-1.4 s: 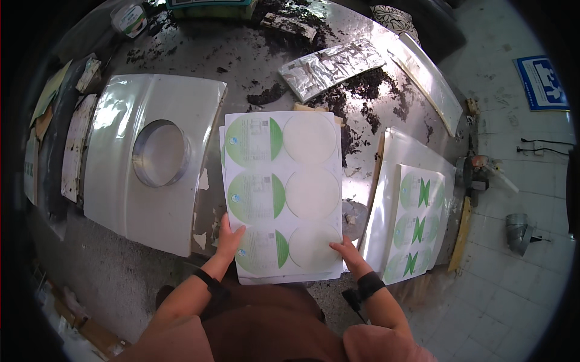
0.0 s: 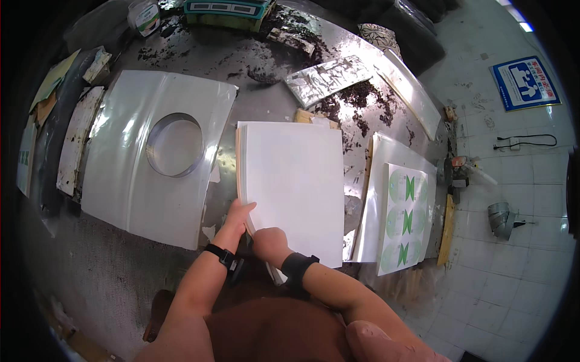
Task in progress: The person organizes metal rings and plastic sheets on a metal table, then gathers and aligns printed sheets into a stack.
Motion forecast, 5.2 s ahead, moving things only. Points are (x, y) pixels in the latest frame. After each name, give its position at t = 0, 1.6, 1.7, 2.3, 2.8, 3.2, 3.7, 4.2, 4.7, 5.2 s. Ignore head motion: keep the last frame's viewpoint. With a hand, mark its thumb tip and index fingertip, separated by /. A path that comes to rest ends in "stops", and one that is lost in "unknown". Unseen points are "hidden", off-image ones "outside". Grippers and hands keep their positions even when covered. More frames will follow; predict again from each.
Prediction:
stack of printed label sheets: (292, 192) (386, 83) (392, 83) (356, 115) (349, 122) (355, 122) (374, 125) (362, 128) (356, 128) (359, 112)
left hand: (256, 202)/(252, 198) (297, 129)/(289, 107) (303, 124)/(294, 102) (295, 124)/(287, 96) (289, 137)/(283, 111) (290, 113)/(281, 71) (357, 71)/(373, 38) (329, 79)/(336, 38) (309, 93)/(302, 72) (288, 101)/(281, 81)
right hand: (256, 244)/(262, 245) (415, 172)/(415, 159) (416, 168)/(416, 155) (383, 168)/(383, 155) (375, 172)/(376, 160) (375, 176)/(376, 162) (373, 175)/(374, 162) (376, 174)/(375, 165) (372, 181)/(372, 169) (378, 175)/(379, 164)

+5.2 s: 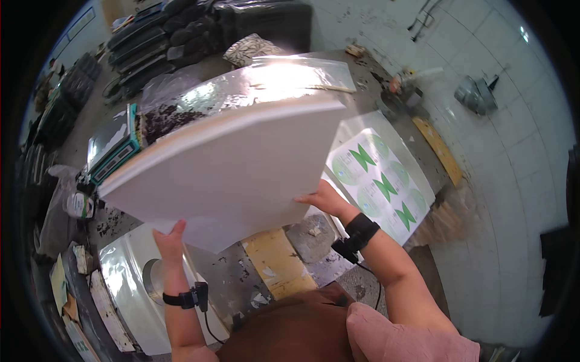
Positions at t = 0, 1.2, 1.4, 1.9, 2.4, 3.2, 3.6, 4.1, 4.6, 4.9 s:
stack of printed label sheets: (234, 172) (246, 252) (240, 253) (241, 253) (247, 255) (258, 252) (247, 255) (215, 275) (221, 279) (221, 277)
left hand: (181, 218)/(168, 207) (199, 251)/(195, 253) (197, 259)/(195, 260) (219, 305)/(224, 306) (224, 304)/(226, 304) (235, 280)/(231, 273) (226, 290)/(221, 282) (196, 306)/(190, 298) (200, 306)/(196, 298) (205, 305)/(199, 297)
right hand: (297, 201)/(294, 188) (274, 241)/(278, 239) (275, 242)/(277, 240) (274, 242)/(277, 240) (275, 242)/(279, 239) (289, 235)/(289, 233) (282, 245)/(283, 240) (247, 272)/(250, 263) (256, 282)/(265, 261) (246, 294)/(249, 274)

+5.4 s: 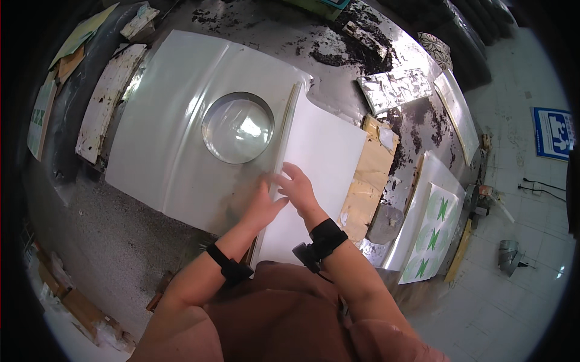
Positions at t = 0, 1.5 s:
left hand: (282, 198)/(270, 174) (299, 202)/(277, 173)
right hand: (275, 175)/(281, 168) (313, 189)/(307, 188)

